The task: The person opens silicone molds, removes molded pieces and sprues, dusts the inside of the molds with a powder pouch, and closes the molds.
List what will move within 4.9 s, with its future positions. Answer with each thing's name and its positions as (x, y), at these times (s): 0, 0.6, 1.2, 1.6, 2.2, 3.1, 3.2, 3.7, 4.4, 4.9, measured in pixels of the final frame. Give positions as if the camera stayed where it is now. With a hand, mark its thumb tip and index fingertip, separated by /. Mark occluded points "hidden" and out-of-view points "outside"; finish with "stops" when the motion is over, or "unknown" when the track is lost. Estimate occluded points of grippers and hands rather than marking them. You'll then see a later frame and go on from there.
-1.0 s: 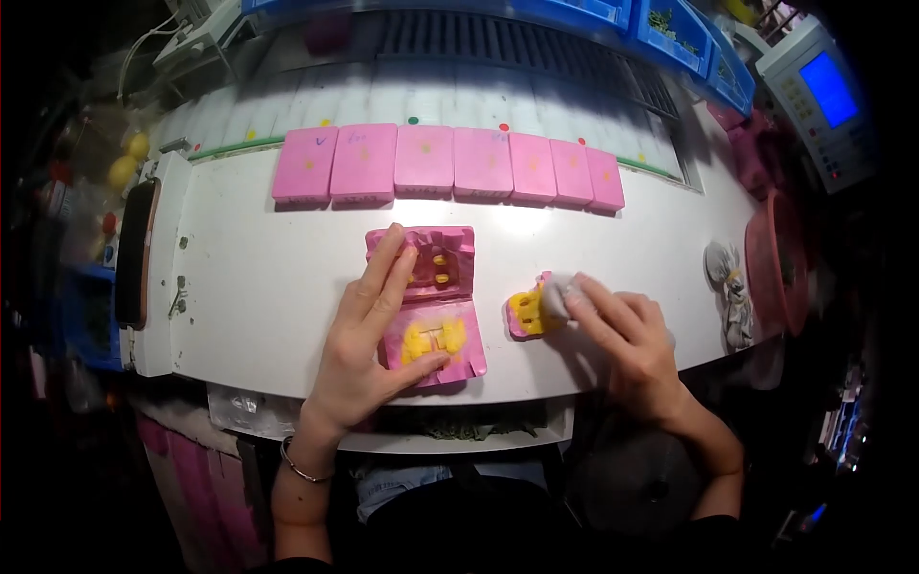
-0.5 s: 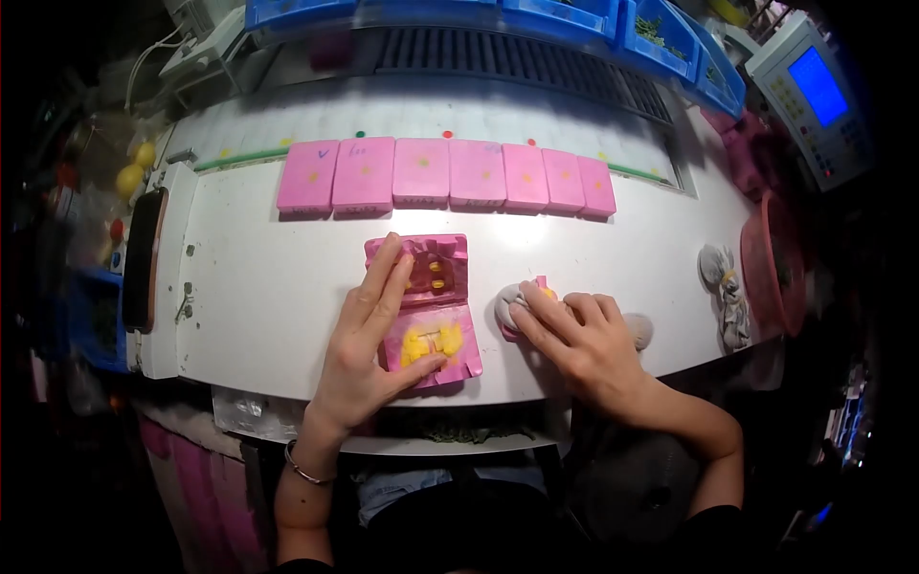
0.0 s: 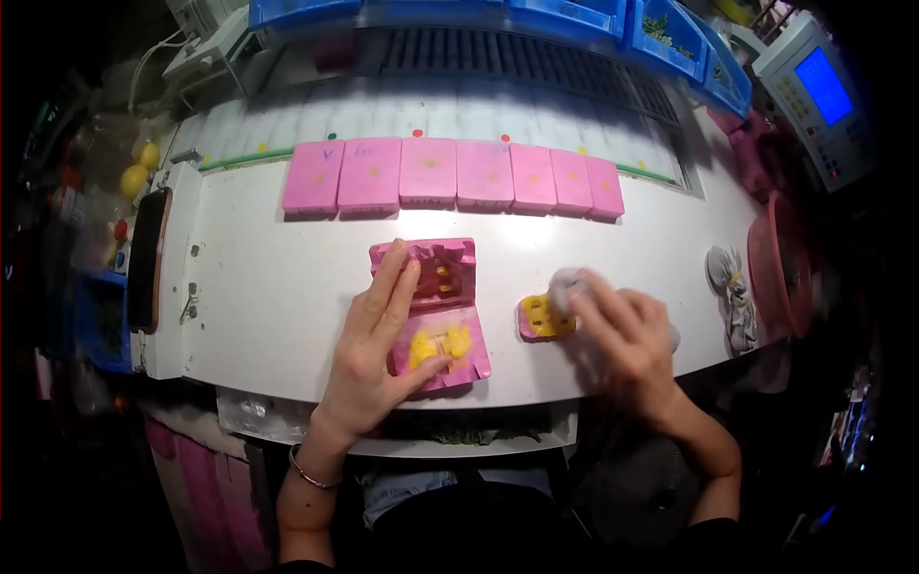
pink silicone mold: (434, 311) (435, 309) (489, 305) (494, 305) (496, 307) (510, 322) (513, 323) (505, 328) (513, 338) (509, 355)
yellow and pink mold insert: (543, 316) (559, 309) (566, 304) (571, 299) (573, 307) (515, 295) (517, 295) (506, 306) (511, 329) (508, 332)
gray cloth powder pouch with rubber band: (596, 304) (645, 295) stops
left hand: (443, 363)/(416, 261) (442, 360)/(410, 261) (478, 343)/(524, 311) (490, 352)/(530, 323) (481, 342)/(538, 295) (501, 354)/(481, 235) (502, 355)/(473, 237) (484, 321)/(475, 280) (498, 325)/(496, 300) (517, 352)/(505, 283)
right hand: (591, 343)/(570, 303) (559, 342)/(575, 313) (556, 342)/(574, 320) (559, 339)/(575, 311) (566, 342)/(572, 283) (516, 317)/(527, 291) (520, 318)/(533, 297) (508, 315)/(551, 241) (522, 325)/(522, 311) (513, 332)/(512, 310)

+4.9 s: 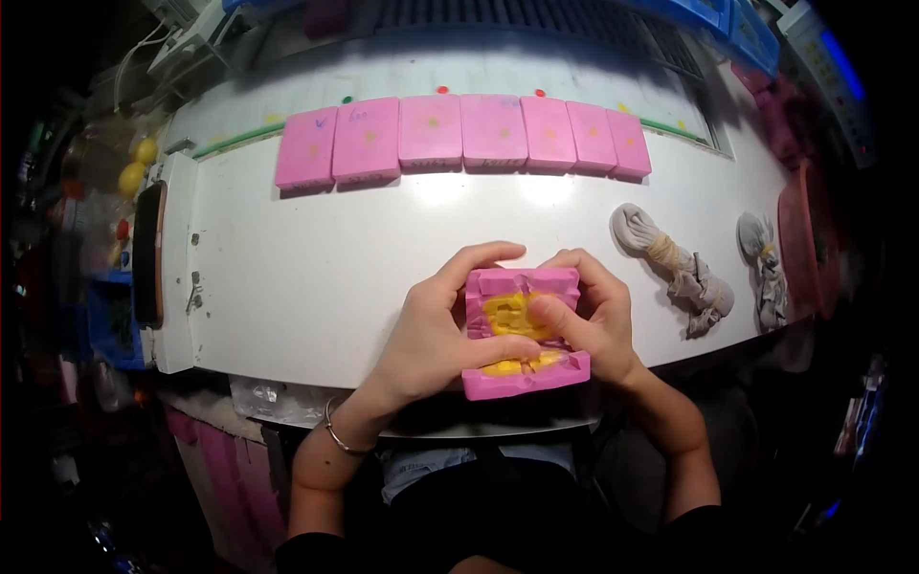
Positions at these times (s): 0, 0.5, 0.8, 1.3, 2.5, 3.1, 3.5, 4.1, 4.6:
yellow and pink mold insert: (518, 316) (503, 303) (506, 302) (504, 302) (512, 296) (518, 303) (522, 311) (532, 320) hidden
left hand: (533, 332)/(520, 253) (513, 320)/(492, 241) (512, 321)/(497, 249) (513, 320)/(495, 244) (511, 320)/(489, 229) (505, 323)/(492, 246) (502, 308)/(499, 278) (513, 318)/(512, 287) (522, 351)/(522, 305)
right hand: (528, 309)/(528, 283) (535, 308)/(530, 274) (534, 305)/(525, 282) (532, 303)/(527, 276) (533, 321)/(514, 259) (535, 318)/(522, 262) (526, 326)/(519, 289) (560, 365)/(568, 337) (579, 335)/(576, 297)

